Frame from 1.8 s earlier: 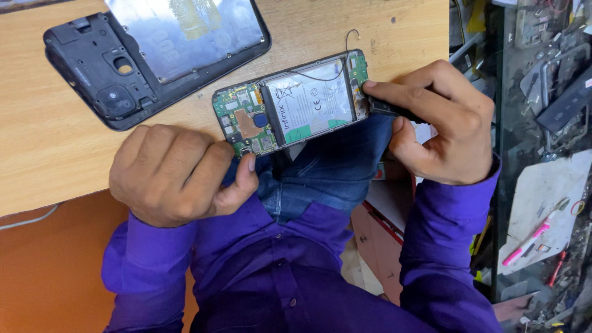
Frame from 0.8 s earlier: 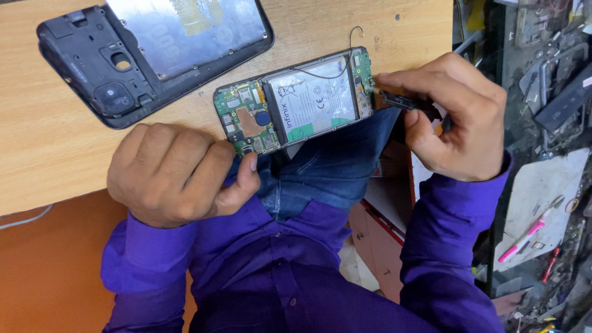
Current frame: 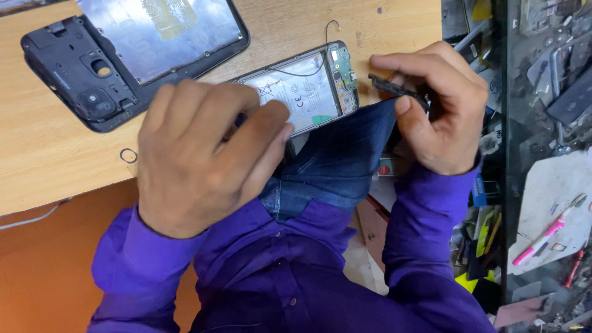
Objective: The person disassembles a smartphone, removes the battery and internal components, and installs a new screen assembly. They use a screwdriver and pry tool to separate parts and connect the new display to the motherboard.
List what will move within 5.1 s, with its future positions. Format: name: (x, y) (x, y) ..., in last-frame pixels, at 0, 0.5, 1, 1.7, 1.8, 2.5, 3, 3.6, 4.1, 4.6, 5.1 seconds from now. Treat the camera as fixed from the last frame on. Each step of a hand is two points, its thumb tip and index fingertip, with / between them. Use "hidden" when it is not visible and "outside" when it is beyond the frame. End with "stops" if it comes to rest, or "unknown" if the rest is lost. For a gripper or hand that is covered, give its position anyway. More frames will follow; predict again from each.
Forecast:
opened Infinix phone body: (289, 98) (309, 108) (306, 108) (304, 104) (301, 104) (313, 97) (332, 131) (357, 179) (348, 196) (343, 192) (340, 192)
small black plastic speaker cover: (396, 89) (411, 81) (411, 82) (407, 68) (412, 65) (386, 65) (420, 132) (431, 223) (418, 243) (413, 259) (408, 261)
left hand: (279, 127)/(277, 112) (345, 54)/(350, 51) (347, 49)/(348, 53) (348, 47)/(355, 40) (347, 44)/(356, 39) (318, 138)/(332, 43) (337, 148)/(356, 89) (343, 174)/(364, 172) (326, 159)/(358, 197) (347, 182)/(350, 204) (344, 177)/(343, 200)
right hand: (394, 97)/(387, 60) (422, 90)/(410, 57) (425, 93)/(406, 66) (425, 79)/(412, 51) (426, 78)/(426, 48) (351, 90)/(369, 80) (369, 132)/(396, 131) (368, 208)/(393, 214) (348, 220)/(380, 241) (349, 229)/(371, 253) (348, 229)/(369, 247)

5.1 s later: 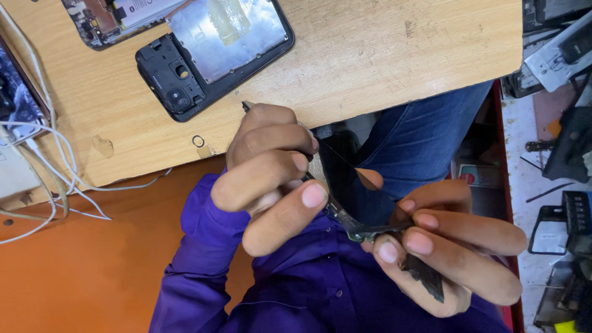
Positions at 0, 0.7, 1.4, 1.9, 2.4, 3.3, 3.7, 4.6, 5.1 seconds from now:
opened Infinix phone body: (344, 190) (345, 189) (344, 186) (345, 180) (346, 178) (386, 129) (393, 119) (360, 143) (343, 152)
small black plastic speaker cover: (424, 276) (423, 276) (451, 247) (436, 249) (431, 247) (512, 153) (516, 116) (439, 203) (406, 230)
left hand: (348, 175)/(312, 195) (338, 169)/(311, 192) (329, 164)/(321, 187) (330, 159)/(328, 174) (328, 152)/(320, 165) (358, 152)/(353, 110) (350, 141)/(335, 103) (362, 166)/(317, 125) (354, 176)/(299, 132)
right hand: (362, 229)/(380, 252) (361, 227)/(377, 250) (351, 237)/(382, 236) (345, 218)/(370, 227) (333, 211)/(364, 226) (423, 158)/(454, 157) (424, 138)/(455, 133) (351, 170)/(379, 186) (329, 171)/(342, 203)

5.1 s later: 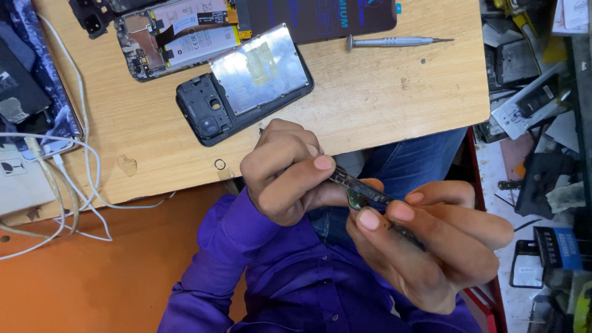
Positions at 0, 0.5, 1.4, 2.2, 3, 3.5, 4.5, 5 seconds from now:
opened Infinix phone body: (347, 183) (343, 143) (367, 127) (331, 139) stops
small black plastic speaker cover: (409, 237) (431, 121) (432, 79) (347, 74) stops
small round blue fingerprint sensor: hidden hidden hidden (276, 155) hidden hidden (291, 147) (293, 146)
left hand: (360, 201)/(328, 162) (369, 163)/(371, 99) (258, 176)/(242, 159) (204, 163)/(196, 167) (209, 162)/(198, 168) (208, 169)/(198, 175) (202, 170)/(193, 176) (200, 168)/(189, 174)
right hand: (346, 195)/(362, 216) (401, 134)/(428, 119) (436, 94)/(425, 69) (311, 160)/(292, 149) (292, 136)/(280, 131) (285, 133)/(278, 133) (296, 146)/(292, 131) (295, 147)/(298, 135)

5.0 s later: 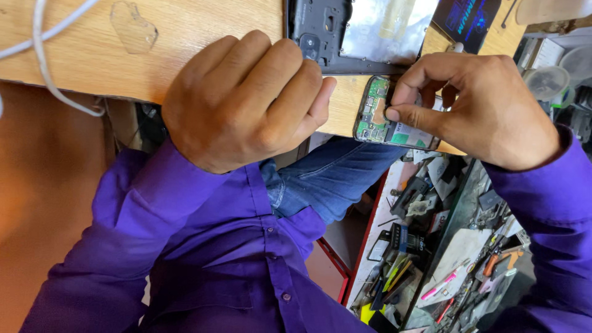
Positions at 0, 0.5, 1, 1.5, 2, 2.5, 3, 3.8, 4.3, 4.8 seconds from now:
opened Infinix phone body: (396, 125) (396, 125) (396, 125) (396, 125) (389, 119) (385, 119) (378, 117) (379, 117) (371, 118) (361, 95)
small round blue fingerprint sensor: (389, 112) (394, 108) (362, 56) outside stops
left hand: (300, 77)/(291, 79) (307, 75)/(296, 73) (312, 73)/(294, 79) (310, 74)/(297, 70) (351, 144)/(367, 110) (356, 148)/(377, 113) (356, 146)/(376, 112) (356, 147)/(375, 114) (358, 145)/(378, 114) (330, 138)/(352, 122)
right hand: (393, 114)/(399, 104) (396, 122)/(411, 103) (404, 87)/(413, 80) (434, 89)/(438, 70) (399, 155)/(433, 123) (412, 123)/(404, 98) (404, 122)/(396, 99) (409, 118)/(409, 102) (405, 125)/(395, 95) (381, 163)/(395, 150)

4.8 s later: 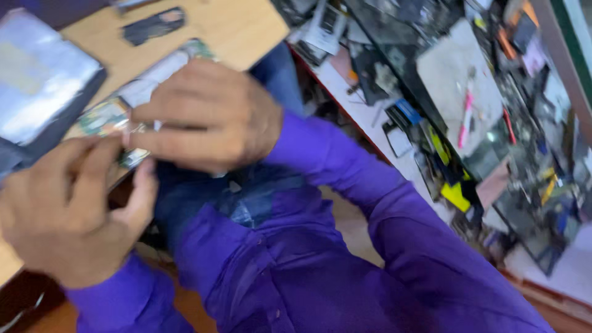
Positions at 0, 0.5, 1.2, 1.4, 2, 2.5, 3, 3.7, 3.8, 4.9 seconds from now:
opened Infinix phone body: (139, 97) (137, 86) (185, 70) stops
black and blue screen box: (405, 113) (388, 105) (397, 121) (340, 148) (184, 266) hidden hidden hidden hidden hidden
new screen assembly with flex cable: hidden hidden hidden hidden hidden (247, 174) (248, 171) (242, 164) (242, 164) (240, 191)
left hand: (138, 167)/(114, 151) (131, 170)/(114, 146) (169, 168)/(153, 157) (258, 217)/(210, 199) (214, 323)/(92, 287) outside unknown
right hand: (190, 146)/(161, 138) (380, 112)/(384, 104) (401, 123)/(404, 116) (341, 161)/(349, 115) (264, 162)/(231, 141) (258, 162)/(245, 156) (268, 164)/(261, 155) (271, 189)/(252, 148) (269, 190)/(253, 148) (274, 208)/(240, 156)

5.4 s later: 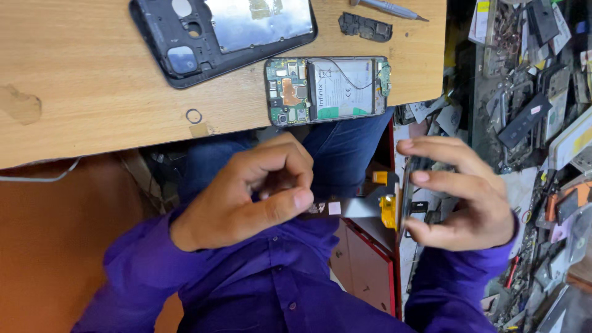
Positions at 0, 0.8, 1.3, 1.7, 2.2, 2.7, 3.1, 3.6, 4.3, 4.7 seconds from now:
opened Infinix phone body: (327, 91) (327, 91) (321, 103) (327, 101) (325, 96) (325, 99) (312, 96) (318, 95) (303, 108) (306, 103)
new screen assembly with flex cable: (403, 199) (371, 89) (351, 95) (352, 102) (349, 107) (348, 113) (355, 111) (353, 113) (302, 98) (295, 107)
left hand: (306, 200)/(299, 197) (282, 63)/(264, 41) (306, 108)/(270, 70) (332, 138)/(292, 88) (326, 128)/(296, 77) (327, 132)/(304, 79) (318, 128)/(295, 78) (321, 139)/(299, 68) (283, 138)/(255, 93) (281, 134)/(251, 93)
right hand: (399, 219)/(417, 172) (379, 122)/(365, 75) (338, 74)/(378, 33) (366, 76)/(416, 34) (362, 86)/(405, 43) (358, 95)/(402, 37) (362, 94)/(408, 36) (343, 82)/(368, 24) (288, 93)/(264, 76) (293, 85)/(266, 73)

